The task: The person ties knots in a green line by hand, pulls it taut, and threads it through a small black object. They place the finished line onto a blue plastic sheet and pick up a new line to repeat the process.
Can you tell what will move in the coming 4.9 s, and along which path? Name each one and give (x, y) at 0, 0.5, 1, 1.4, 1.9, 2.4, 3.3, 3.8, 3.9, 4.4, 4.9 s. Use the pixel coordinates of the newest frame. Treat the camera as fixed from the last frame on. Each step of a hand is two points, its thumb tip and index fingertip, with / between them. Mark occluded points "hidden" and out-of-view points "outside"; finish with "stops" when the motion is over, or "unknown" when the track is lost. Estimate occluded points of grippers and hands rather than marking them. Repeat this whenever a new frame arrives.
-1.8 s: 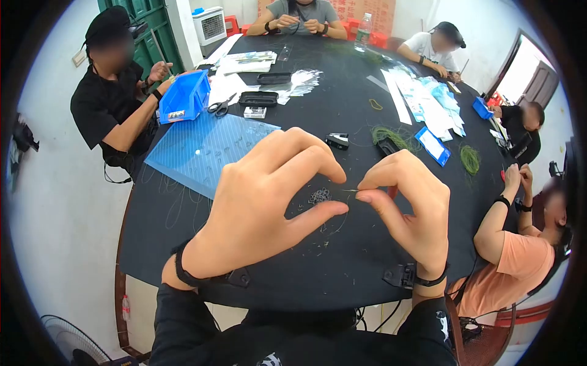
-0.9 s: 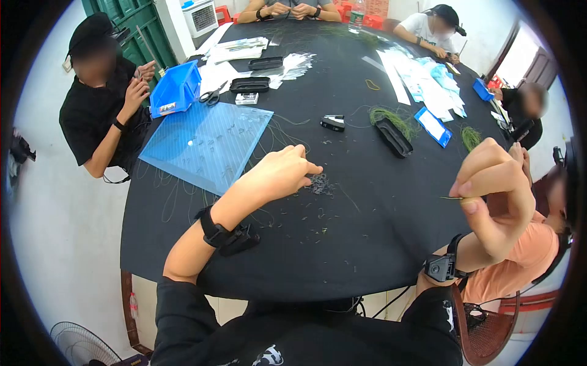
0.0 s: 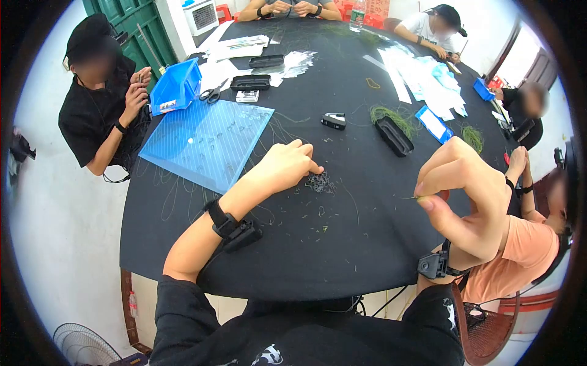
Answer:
thin green line: (411, 198) (390, 196) (388, 202) (374, 192) (365, 179) (360, 178) (350, 176) (353, 184) (354, 185) (356, 190) (349, 187)
small black swivel: hidden hidden hidden (339, 140) (362, 177) (359, 177) (355, 181) (353, 184) (355, 186) (359, 190) (355, 190)
left hand: (308, 173)/(316, 168) (302, 171)/(308, 167) (306, 171)/(305, 167) (331, 133)/(330, 133) (354, 178)/(351, 173) (348, 179)/(343, 176) (348, 189)/(345, 167) (340, 190)/(332, 177) (339, 189)/(332, 179) (335, 197)/(329, 181) (331, 193)/(326, 176)
right hand: (425, 200)/(428, 192) (408, 198)/(409, 190) (407, 205)/(405, 196) (394, 195)/(391, 186) (384, 179)/(382, 170) (373, 183)/(376, 165) (370, 170)/(375, 162) (363, 184)/(369, 174) (362, 185)/(370, 176) (370, 187)/(372, 179) (353, 152)/(332, 124)

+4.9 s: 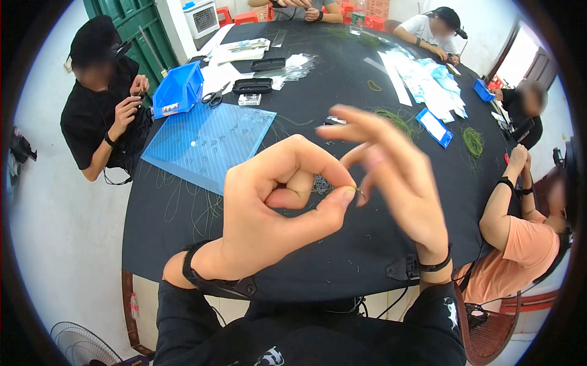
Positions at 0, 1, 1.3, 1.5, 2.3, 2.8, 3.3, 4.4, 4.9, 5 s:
thin green line: (354, 188) (378, 201) (382, 213) (384, 230) (377, 236) (355, 205) (348, 201) (364, 224) (371, 206) (366, 204)
small black swivel: (360, 192) (354, 193) (362, 216) (368, 241) (368, 240) (362, 227) (338, 195) (350, 211) (359, 234) (359, 233)
left hand: (337, 195)/(332, 179) (330, 191)/(336, 173) (339, 208)/(343, 200) (347, 232)/(348, 218) (342, 244)/(344, 238) (331, 225)/(323, 233) (326, 207)/(301, 202) (320, 219)/(317, 211) (329, 237)/(335, 236) (327, 232)/(334, 234)
right hand: (358, 155)/(337, 128) (450, 177)/(438, 186) (413, 233)/(400, 246) (408, 281)/(404, 284) (402, 292)/(399, 291) (360, 188)/(367, 178) (361, 252)/(363, 240) (395, 239)/(398, 233) (386, 181)/(394, 167) (382, 185)/(386, 172)

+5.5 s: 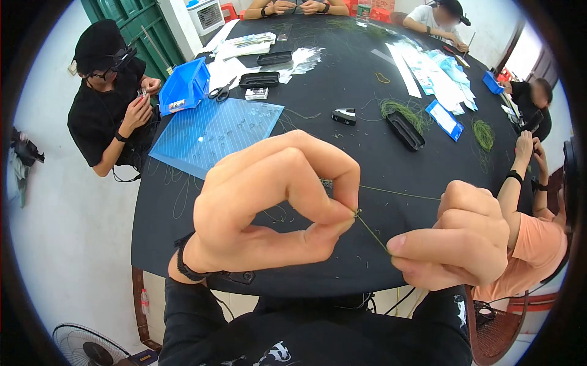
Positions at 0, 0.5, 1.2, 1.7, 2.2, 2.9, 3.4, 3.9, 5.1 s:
thin green line: (371, 229) (368, 239) (384, 214) (341, 204) (380, 189) (372, 199) (364, 197) (380, 202) (381, 220)
small black swivel: (357, 214) (351, 231) (369, 238) (353, 185) (374, 212) (368, 193) (366, 200) (379, 207) (382, 231)
left hand: (325, 223)/(319, 218) (336, 245)/(317, 229) (332, 240)/(336, 241) (330, 192)/(319, 183) (344, 212)/(353, 207) (338, 188)/(343, 191) (341, 192)/(340, 196) (348, 200)/(350, 201) (353, 214)/(354, 225)
right hand: (396, 250)/(398, 234) (394, 253)/(394, 235) (397, 201)/(401, 183) (336, 230)/(344, 225) (399, 191)/(401, 191) (363, 238)/(371, 231) (351, 204)/(365, 200) (387, 217)/(388, 212) (378, 190)/(382, 191)

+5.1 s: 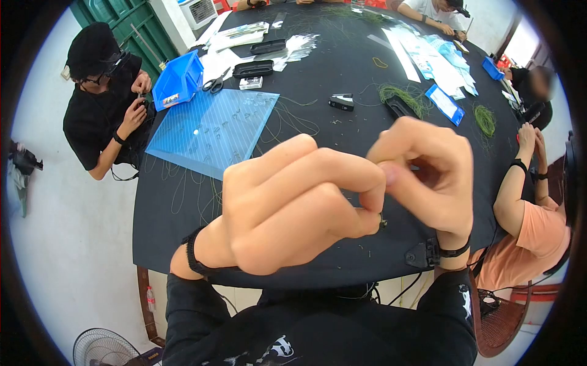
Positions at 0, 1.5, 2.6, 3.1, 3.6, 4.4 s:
thin green line: (382, 210) (359, 199) (369, 209) (333, 165) (340, 159) (348, 151)
small black swivel: (383, 222) (364, 183) (372, 215) (306, 214) hidden hidden
left hand: (352, 204)/(352, 217) (322, 175)/(329, 181) (356, 198)/(340, 205) (303, 206)/(290, 184) (369, 272)/(378, 260) (323, 156)/(334, 147)
right hand: (378, 178)/(382, 179) (358, 236)/(355, 234) (344, 185)/(353, 186) (373, 125)/(372, 130) (342, 191)/(346, 184) (357, 160)/(356, 140)

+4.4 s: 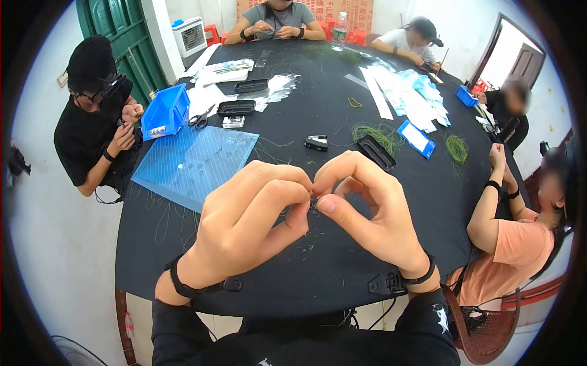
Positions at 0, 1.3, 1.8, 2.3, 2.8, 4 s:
thin green line: (313, 195) (362, 179) (372, 156) (373, 159) (374, 174) (332, 284)
left hand: (293, 199)/(300, 194) (247, 205)/(244, 196) (231, 191)/(226, 184) (248, 199)/(245, 192) (275, 197)/(267, 191) (330, 273)/(291, 228)
right hand: (320, 202)/(319, 186) (500, 148)/(494, 136) (524, 130)/(522, 120) (507, 118)/(506, 112) (512, 119)/(510, 112) (335, 266)/(336, 253)

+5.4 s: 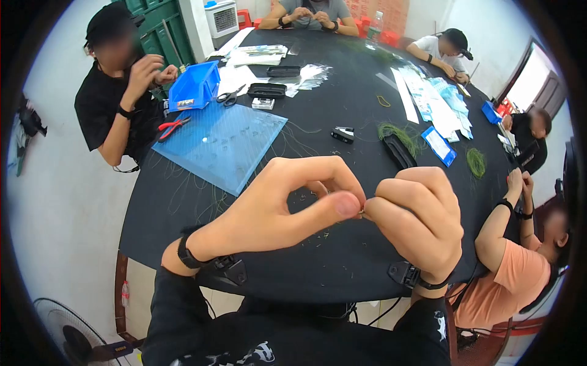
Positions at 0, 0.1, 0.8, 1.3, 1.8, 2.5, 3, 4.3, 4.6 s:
thin green line: (363, 214) (348, 216) (247, 226) (166, 209) (176, 199) (178, 202) (177, 202) hidden hidden
left hand: (360, 204)/(352, 203) (353, 206)/(352, 205) (179, 159)/(184, 156) (141, 229)/(142, 232) (168, 186)/(166, 186) (174, 186)/(171, 184) (170, 185)/(174, 185) (334, 91)/(341, 85) (339, 77)/(348, 74)
right hand: (377, 219)/(379, 199) (375, 216)/(376, 199) (272, 261)/(268, 263) (302, 320)/(296, 305) (381, 336)/(377, 309) (399, 329)/(395, 307) (417, 321)/(411, 300) (531, 266)/(524, 290) (557, 211)/(549, 237)

